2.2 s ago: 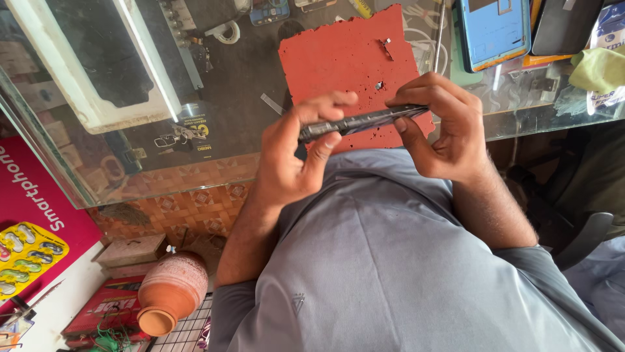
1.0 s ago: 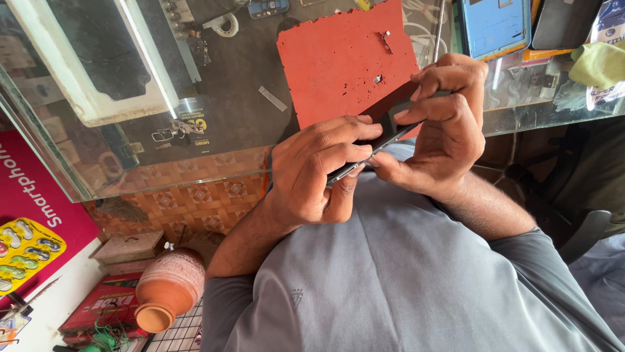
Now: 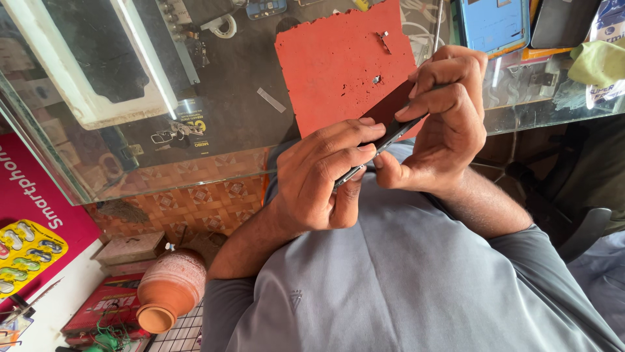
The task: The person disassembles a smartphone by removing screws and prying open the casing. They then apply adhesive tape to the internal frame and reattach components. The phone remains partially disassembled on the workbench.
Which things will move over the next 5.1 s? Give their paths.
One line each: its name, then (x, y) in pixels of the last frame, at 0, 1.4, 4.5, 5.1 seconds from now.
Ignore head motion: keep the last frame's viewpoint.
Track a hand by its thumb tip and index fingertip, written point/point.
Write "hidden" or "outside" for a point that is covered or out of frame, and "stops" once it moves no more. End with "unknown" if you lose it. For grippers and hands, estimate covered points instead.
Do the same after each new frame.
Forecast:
opened smartphone with blue battery: (385, 127) (357, 127) (340, 86) (334, 88)
yellow glue tube: hidden hidden outside (389, 92)
left hand: (357, 154)/(363, 144) (319, 121)/(311, 112) (333, 84)/(314, 41) (331, 84)/(317, 49)
right hand: (370, 148)/(408, 110) (396, 125)/(409, 108) outside (384, 89)/(383, 87)

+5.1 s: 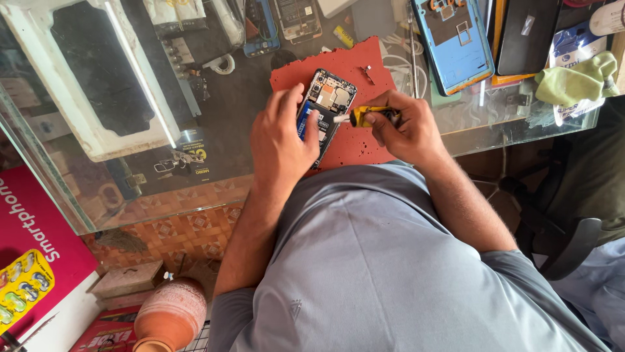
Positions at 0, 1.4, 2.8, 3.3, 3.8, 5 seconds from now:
opened smartphone with blue battery: (322, 115) (323, 112) (346, 110) stops
yellow glue tube: (373, 116) (426, 86) (372, 138) (375, 136) (374, 136) (384, 130)
small white glue cap: (341, 118) (260, 92) stops
left hand: (320, 112)/(305, 83) (328, 125)/(283, 101) (333, 132)/(331, 109) stops
right hand: (368, 115)/(368, 113) (414, 86)/(420, 79) (375, 135)/(370, 126) (379, 132)/(377, 129) (379, 134)/(377, 129) (364, 129)/(387, 122)

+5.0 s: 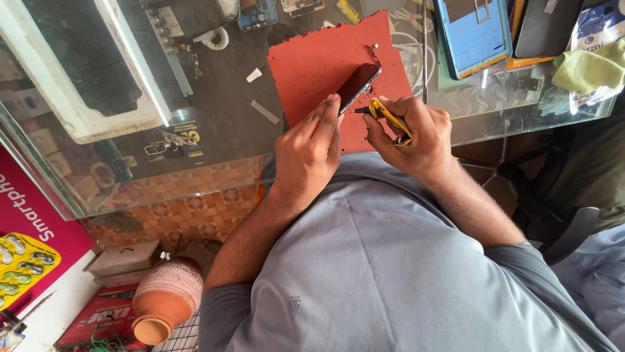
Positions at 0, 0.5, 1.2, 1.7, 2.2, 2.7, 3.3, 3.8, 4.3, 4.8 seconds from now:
yellow glue tube: (388, 119) (378, 121) (380, 120) (389, 113) (385, 113) (394, 109) (394, 107) (394, 106) (380, 124) (376, 123)
right hand: (366, 117)/(392, 110) (362, 114)/(384, 116) (365, 111)/(385, 116) (372, 104)/(395, 108) (369, 106)/(390, 110) (377, 100)/(398, 104) (378, 96)/(399, 103) (378, 99)/(399, 105) (365, 112)/(386, 117) (362, 111)/(380, 118)

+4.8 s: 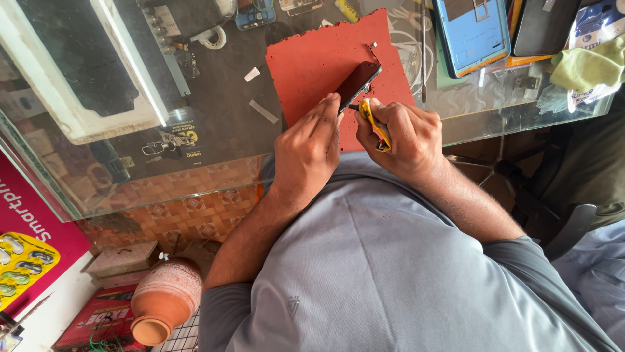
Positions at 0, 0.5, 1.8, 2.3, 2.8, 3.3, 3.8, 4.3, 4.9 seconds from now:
opened smartphone with blue battery: (350, 93) (351, 92) (351, 92) (316, 98) (304, 96) stops
yellow glue tube: (375, 123) (383, 114) (404, 100) (428, 36) (379, 58) (322, 89) (309, 113) (314, 144) (314, 170)
small white glue cap: (252, 74) (252, 74) (252, 74) (252, 74) (252, 74) (307, 82) (364, 90) (375, 143) (361, 168)
left hand: (336, 117)/(334, 95) (336, 116)/(333, 94) (337, 115)/(333, 93) (307, 105)/(296, 85) (267, 77)/(245, 64) (317, 114)/(317, 108) (310, 112)/(293, 86) (343, 132)/(320, 131) (335, 139)/(316, 161)
right hand: (361, 111)/(379, 118) (369, 104)/(389, 109) (389, 90)/(412, 97) (415, 37)/(434, 26) (383, 59)/(401, 42) (330, 119)/(326, 102) (357, 99)/(356, 94) (379, 146)/(385, 143) (363, 170)/(372, 167)

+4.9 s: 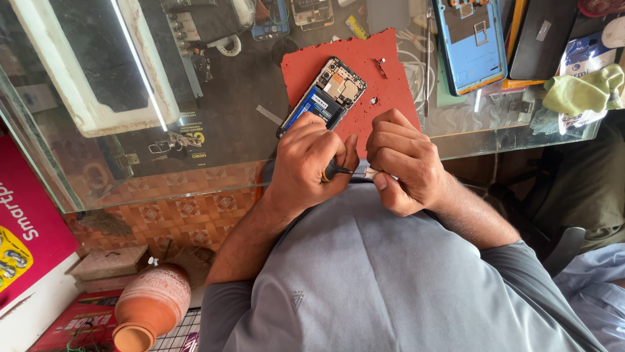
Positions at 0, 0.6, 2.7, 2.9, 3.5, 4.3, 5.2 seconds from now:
small button flex cable: (381, 67) (381, 67) (381, 67) (381, 67) (382, 69) (368, 132) (368, 134)
left hand: (350, 144)/(331, 163) (349, 138)/(329, 162) (344, 123)/(312, 78) (340, 114)/(301, 72) (340, 97)/(311, 64) (361, 127)/(358, 133) (356, 131)/(355, 134)

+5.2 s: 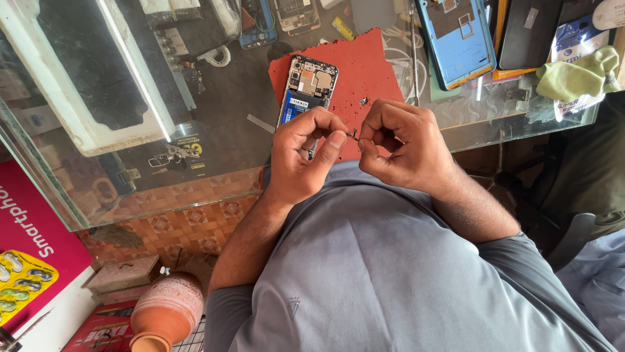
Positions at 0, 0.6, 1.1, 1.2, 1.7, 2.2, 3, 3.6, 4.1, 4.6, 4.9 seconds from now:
opened smartphone with blue battery: (306, 100) (306, 100) (306, 100) (306, 100) (306, 100) (306, 100) (309, 99) (332, 111) (348, 115) (343, 118) (342, 119)
small button flex cable: (353, 136) (356, 137) (358, 140) (359, 140) (357, 139) (349, 131) (372, 98) (363, 102) (352, 100) (347, 100) (345, 101)
left hand: (341, 134)/(341, 137) (346, 136)/(344, 136) (354, 145)/(352, 142) (355, 145)/(354, 144) (351, 142)/(351, 144) (338, 128)/(335, 133) (329, 121)/(270, 82) (342, 120)/(313, 57) (340, 122)/(341, 58) (339, 118)/(339, 61) (342, 116)/(338, 63)
right hand: (368, 145)/(376, 140) (362, 143)/(364, 136) (364, 145)/(369, 141) (365, 146)/(370, 143) (359, 147)/(368, 143) (358, 138)/(355, 127) (385, 91)/(384, 95) (375, 97)/(373, 101) (362, 98)/(362, 104) (357, 98)/(358, 105) (355, 99)/(356, 104)

